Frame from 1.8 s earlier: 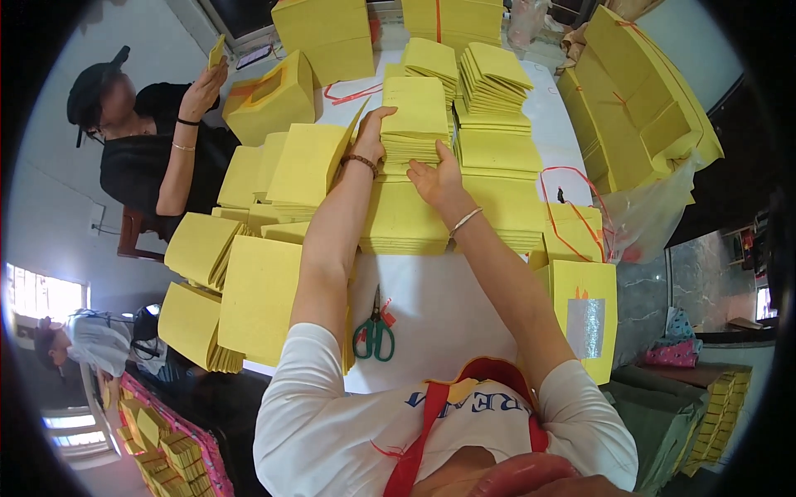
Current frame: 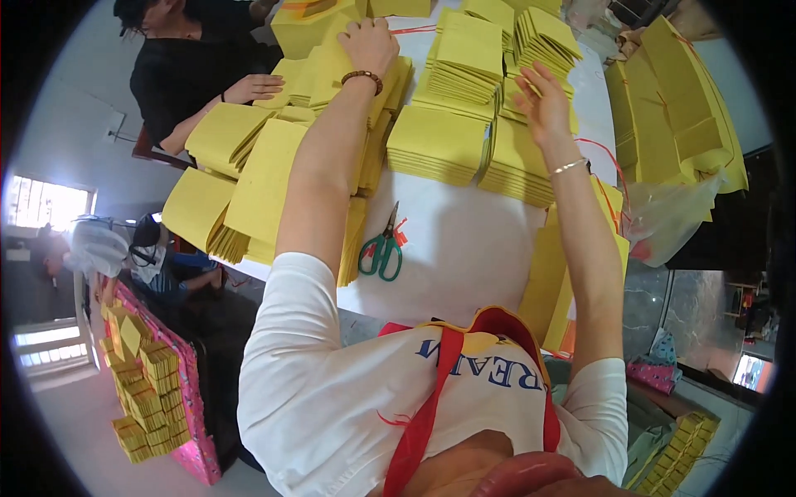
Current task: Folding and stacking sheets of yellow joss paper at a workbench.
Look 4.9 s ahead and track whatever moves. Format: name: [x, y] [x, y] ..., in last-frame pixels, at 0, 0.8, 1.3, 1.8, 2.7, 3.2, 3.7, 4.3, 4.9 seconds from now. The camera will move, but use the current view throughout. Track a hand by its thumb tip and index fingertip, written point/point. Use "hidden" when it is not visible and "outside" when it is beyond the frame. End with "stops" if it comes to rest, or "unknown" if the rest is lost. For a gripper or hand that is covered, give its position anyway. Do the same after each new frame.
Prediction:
stack of yellow joss paper with silver foil: [560, 292] [560, 292] [560, 292] [560, 292] [572, 276] [572, 286] [577, 299] [597, 249] [597, 249]
left hand: [392, 35]/[384, 29] [387, 71]/[375, 62] [378, 62]/[370, 49] [379, 70]/[376, 55] [525, 258]/[528, 245] [536, 268]/[535, 247] [544, 304]/[537, 269] [550, 342]/[571, 316] [561, 334]/[563, 328]
right hand: [528, 75]/[534, 65] [663, 323]/[664, 308] [646, 323]/[648, 310] [647, 301]/[646, 287] [605, 289]/[589, 276] [622, 293]/[619, 271] [617, 312]/[624, 282] [586, 344]/[591, 321] [576, 347]/[585, 326]

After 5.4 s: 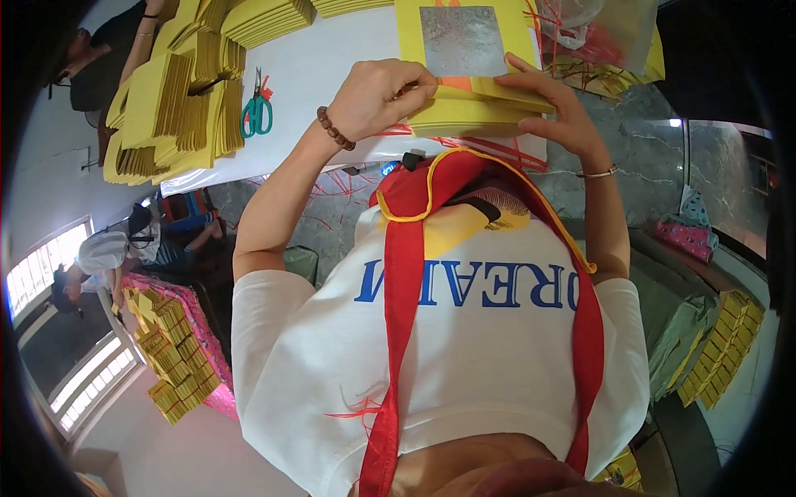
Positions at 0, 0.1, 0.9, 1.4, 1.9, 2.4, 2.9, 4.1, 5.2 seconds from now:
left hand: [425, 91]/[424, 85] [422, 90]/[421, 86] [427, 89]/[436, 64] [411, 94]/[445, 76] [421, 59]/[419, 67] [417, 53]/[424, 71] [419, 57]/[412, 51] [502, 97]/[511, 45] [487, 107]/[506, 65]
right hand: [520, 124]/[504, 79] [523, 121]/[505, 75] [520, 76]/[510, 67] [524, 98]/[509, 74] [513, 80]/[513, 59] [516, 75]/[515, 52] [519, 73]/[517, 52] [515, 72]/[518, 50] [515, 77]/[519, 40]

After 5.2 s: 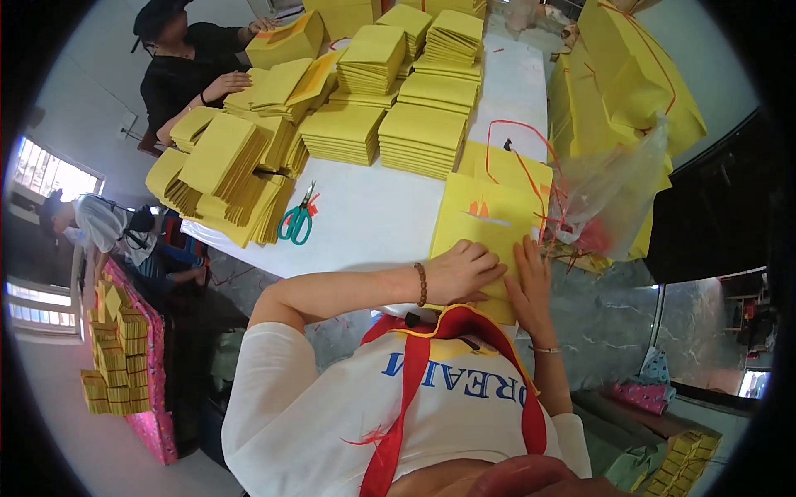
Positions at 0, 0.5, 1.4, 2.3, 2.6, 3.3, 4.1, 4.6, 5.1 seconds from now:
yellow joss paper sheet packet: [483, 258] [485, 248] [390, 214] stops
yellow joss paper sheet packet: hidden hidden hidden [480, 249] [479, 250] [479, 247] [475, 286] [484, 258] [478, 254]
left hand: [480, 298]/[504, 269] [482, 265]/[502, 242] [400, 237]/[404, 215] [444, 305]/[457, 286] [449, 296]/[451, 287] [443, 275]/[440, 278] [432, 301]/[454, 289] [443, 261]/[438, 266] [446, 253]/[440, 256]
right hand: [508, 279]/[522, 246] [515, 273]/[520, 243] [512, 281]/[519, 251] [502, 278]/[493, 265] [520, 266]/[497, 261] [531, 275]/[500, 265] [502, 317]/[497, 298] [505, 280]/[520, 252] [504, 281]/[510, 261]

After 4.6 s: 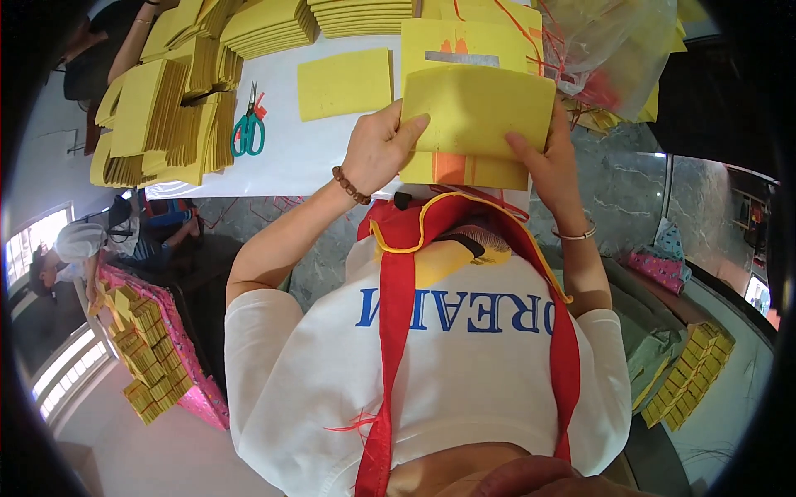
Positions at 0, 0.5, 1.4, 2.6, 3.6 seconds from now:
left hand: [423, 121]/[418, 129] [425, 111]/[419, 118] [417, 105]/[398, 65] [488, 136]/[502, 94] [470, 123]/[486, 87]
right hand: [508, 135]/[522, 100] [507, 137]/[510, 112] [507, 132]/[511, 110] [506, 132]/[512, 109] [474, 145]/[485, 101]

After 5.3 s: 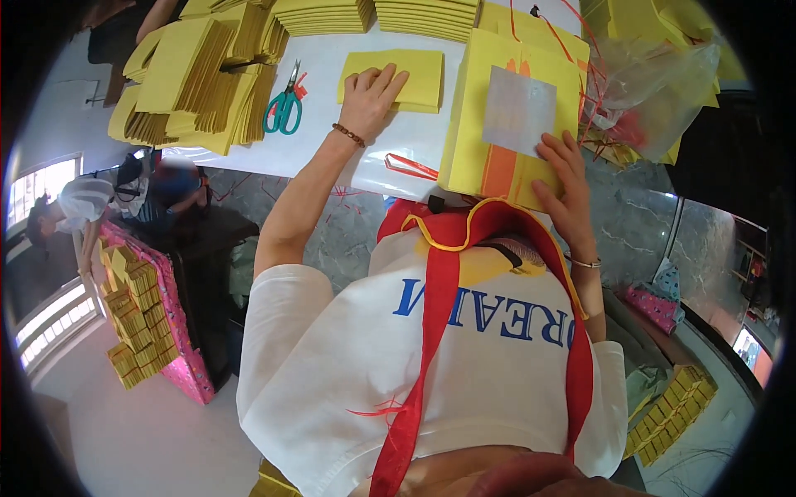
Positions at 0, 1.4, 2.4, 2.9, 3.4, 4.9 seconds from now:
left hand: [389, 100]/[404, 73] [442, 110]/[443, 77] [492, 166]/[484, 156] [489, 156]/[479, 149] [487, 149]/[477, 148] [457, 157]/[489, 134]
right hand: [536, 183]/[540, 148] [529, 176]/[533, 146] [570, 165]/[541, 148] [580, 194]/[546, 146] [539, 189]/[542, 148] [542, 176]/[567, 131]

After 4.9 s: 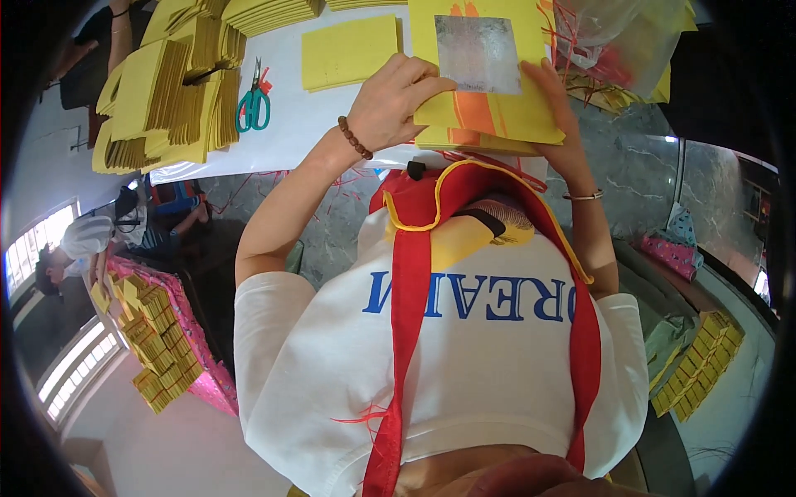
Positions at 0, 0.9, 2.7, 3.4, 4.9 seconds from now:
yellow joss paper sheet packet: [481, 65] [485, 101] [517, 25] [500, 36] [486, 97]
left hand: [426, 115]/[453, 85] [442, 137]/[461, 114] outside [421, 20]/outside [433, 130]/[459, 111]
right hand: [522, 120]/[536, 66] [514, 158]/[515, 141] [551, 104]/[570, 64] [576, 95]/[581, 57] [540, 130]/[552, 102]

